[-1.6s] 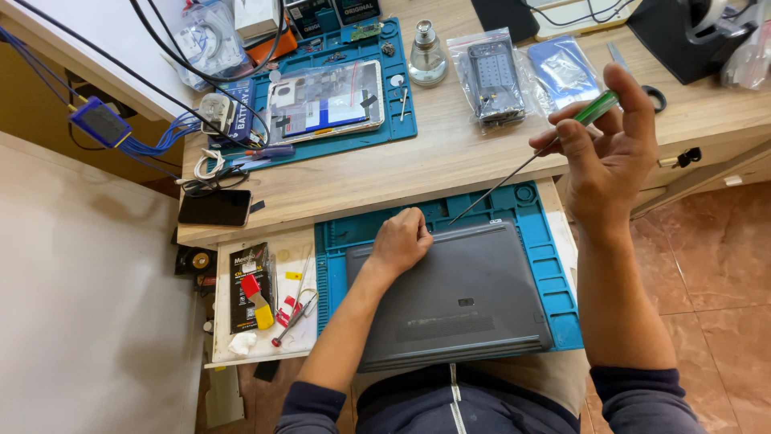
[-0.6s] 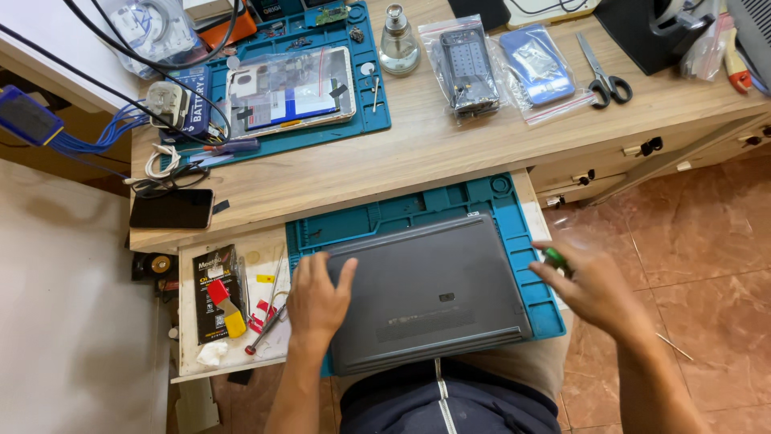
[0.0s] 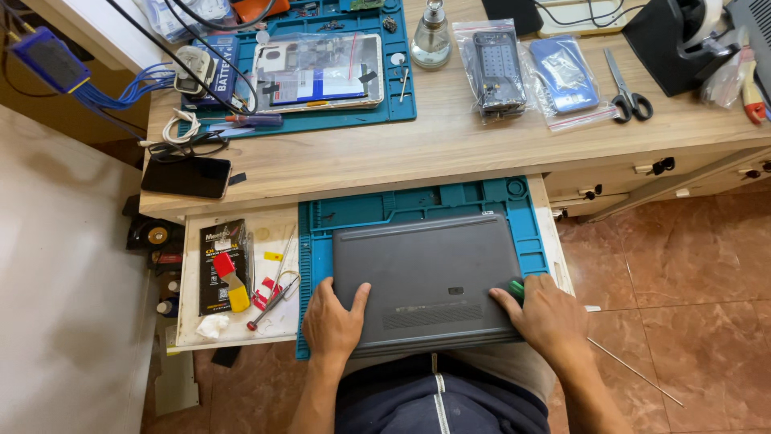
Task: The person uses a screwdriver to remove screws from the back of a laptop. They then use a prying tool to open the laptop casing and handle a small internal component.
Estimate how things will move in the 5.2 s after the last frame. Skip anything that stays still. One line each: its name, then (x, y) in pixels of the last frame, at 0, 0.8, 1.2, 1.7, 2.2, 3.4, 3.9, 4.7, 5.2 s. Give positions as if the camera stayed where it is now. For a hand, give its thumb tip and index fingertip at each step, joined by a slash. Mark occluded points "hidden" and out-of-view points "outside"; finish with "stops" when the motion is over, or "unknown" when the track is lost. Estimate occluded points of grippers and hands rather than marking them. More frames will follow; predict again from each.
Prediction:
dark gray laptop: (426, 283) (435, 250) stops
long green-handled screwdriver: (595, 342) (569, 291) (583, 294) (596, 323) (532, 313) (528, 239) (573, 259) (615, 232) (585, 278)
long gray rubber strip: (428, 339) (428, 339) (428, 339) (428, 339) (448, 298) (439, 254) stops
left hand: (364, 288)/(330, 280) (371, 252)/(339, 248) (374, 266)/(340, 252) (472, 319)/(468, 291) (474, 295)/(473, 292) (382, 274)/(379, 266) (450, 301)/(431, 257) (461, 304)/(427, 247) (444, 311)/(404, 255)
right hand: (495, 290)/(528, 298) (498, 257)/(531, 261) (506, 254)/(535, 255) (531, 308)/(523, 290) (518, 305)/(502, 288) (514, 248)/(507, 243) (496, 244)/(498, 223) (607, 228)/(617, 213) (595, 275)/(625, 258)

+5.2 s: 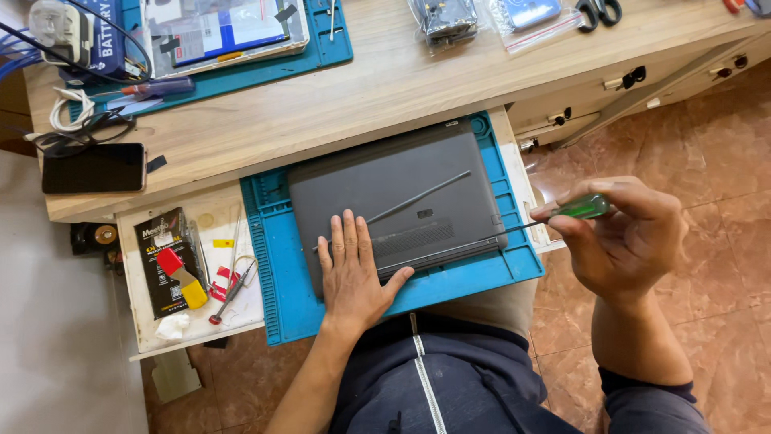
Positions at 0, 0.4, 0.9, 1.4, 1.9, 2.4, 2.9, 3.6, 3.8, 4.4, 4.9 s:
long green-handled screwdriver: (548, 221) (560, 217) (548, 261) (550, 256) (539, 236) (537, 245) (545, 242) (549, 250) (541, 249) (592, 245) (552, 232)
right hand: (558, 216)/(590, 191) (573, 202)/(616, 189) (554, 293)/(559, 265) (581, 267)/(565, 257) (574, 243)/(574, 231) (556, 255)/(581, 233) (572, 259)/(586, 237) (553, 258)/(612, 217) (555, 259)/(618, 223) (628, 243)/(714, 216) (580, 226)/(628, 197)

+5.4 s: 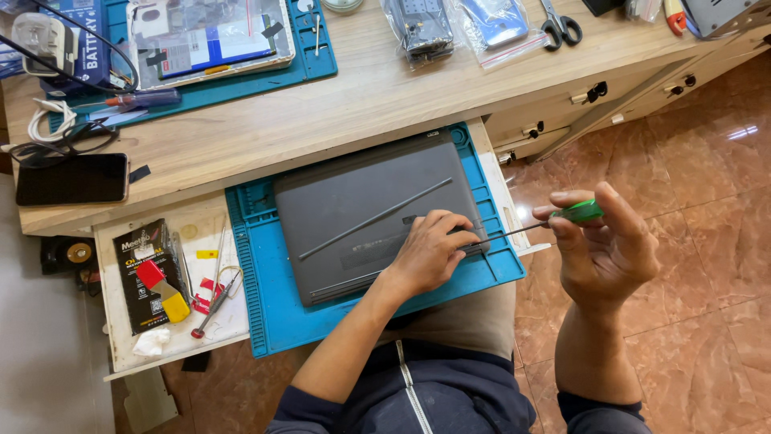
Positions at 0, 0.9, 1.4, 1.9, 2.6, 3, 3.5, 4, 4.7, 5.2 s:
long green-handled screwdriver: (534, 227) (516, 242) (517, 234) (431, 248) (401, 271) (407, 271) (438, 265) (432, 264) (432, 262) (429, 269)
left hand: (459, 255)/(477, 243) (445, 244)/(461, 232) (413, 238)/(436, 231) (384, 262)/(424, 252) (393, 261)/(424, 258) (400, 260)/(426, 256) (427, 270)/(444, 256) (435, 267)/(437, 263) (434, 265)/(434, 262) (434, 271)/(428, 261)
right hand: (560, 219)/(602, 189) (567, 247)/(566, 232) (541, 229)/(572, 201) (446, 240)/(464, 203) (451, 299)/(433, 294) (445, 302)/(429, 303) (447, 289)/(439, 278) (446, 292)/(427, 272) (435, 291)/(430, 251) (431, 287)/(447, 227)

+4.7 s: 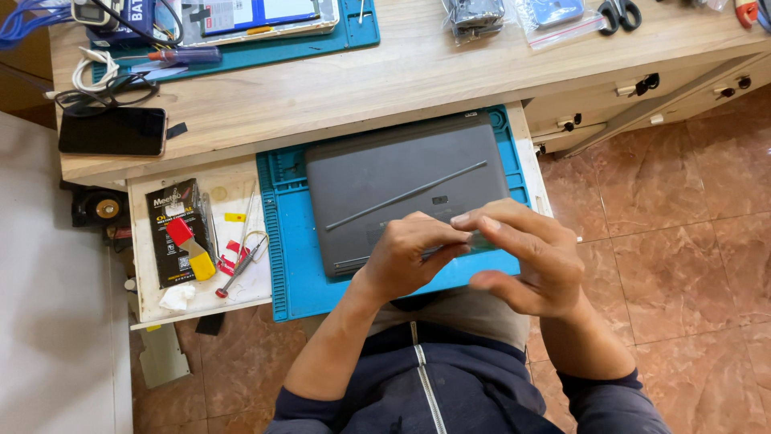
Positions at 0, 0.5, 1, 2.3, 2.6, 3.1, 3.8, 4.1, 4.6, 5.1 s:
long green-handled screwdriver: (470, 241) (466, 248) (461, 246) (296, 280) (296, 286) hidden hidden hidden hidden hidden
left hand: (468, 247)/(469, 242) (467, 253)/(462, 242) (438, 251)/(441, 242) (324, 283)/(330, 259) (322, 292)/(326, 265) (325, 286)/(332, 273) (327, 282)/(329, 277) (327, 285)/(326, 277) stops
right hand: (474, 268)/(476, 227) (468, 265)/(496, 203) (460, 262)/(487, 203) (285, 324)/(261, 335) (282, 332)/(264, 325) (290, 324)/(266, 326) (301, 328)/(273, 308) (298, 310)/(262, 304) (301, 323)/(277, 313) (298, 309)/(267, 301)

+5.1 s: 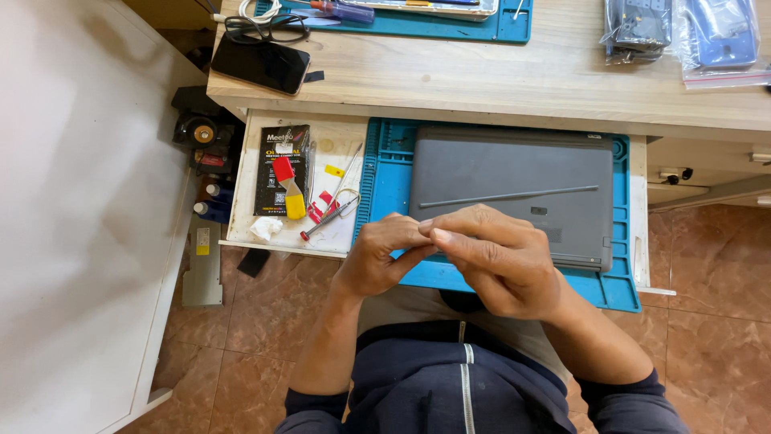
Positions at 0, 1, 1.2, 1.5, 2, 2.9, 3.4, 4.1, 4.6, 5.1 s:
dark gray laptop: (511, 198) (511, 198) (511, 198) (511, 198) (511, 198) (513, 222) stops
long green-handled screwdriver: hidden (516, 217) (572, 214) (645, 230) (654, 309) (612, 321) (642, 335) (462, 255) (370, 214) (373, 207)
small gray precision screwdriver with red cap: (326, 221) (326, 221) (326, 221) (326, 221) (326, 221) (326, 221) (326, 221) (326, 221) (307, 222) (461, 227)
left hand: (437, 253)/(441, 242) (405, 225)/(404, 214) (418, 210)/(417, 202) (465, 159)/(462, 162) (416, 165)/(421, 160) (409, 215)/(412, 208) (497, 142)/(498, 129) (329, 231)/(325, 215) (307, 236)/(303, 228) (471, 238)/(470, 232)
right hand: (445, 261)/(428, 245) (561, 226)/(616, 191) (647, 218)/(736, 197) (755, 242)/outside (680, 220)/(691, 195) (586, 255)/(609, 232) (642, 249)/(660, 229) (520, 331)/(536, 329) (363, 276)/(359, 272) (474, 260)/(478, 242)

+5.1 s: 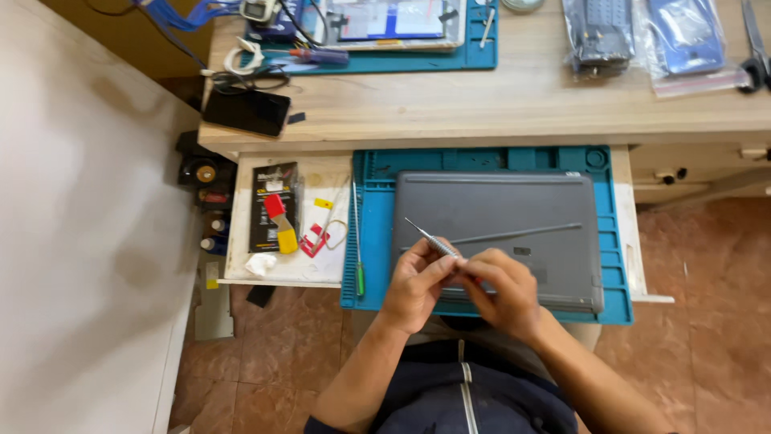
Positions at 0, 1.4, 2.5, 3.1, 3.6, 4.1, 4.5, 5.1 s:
small gray precision screwdriver with red cap: (441, 246) hidden (534, 291) (633, 301) (636, 302) (632, 300) (632, 300) (616, 302)
left hand: (451, 256)/(451, 250) (455, 260)/(454, 253) (489, 282)/(486, 259) (514, 266)/(517, 268) (509, 264)/(514, 258) (519, 274)/(525, 261) stops
right hand: (454, 278)/(455, 261) (526, 295)/(514, 286) (552, 295)/(543, 284) (630, 303)/(629, 287) (630, 303)/(629, 289) (628, 300)/(627, 287) (627, 300)/(625, 288) (612, 303)/(610, 281)

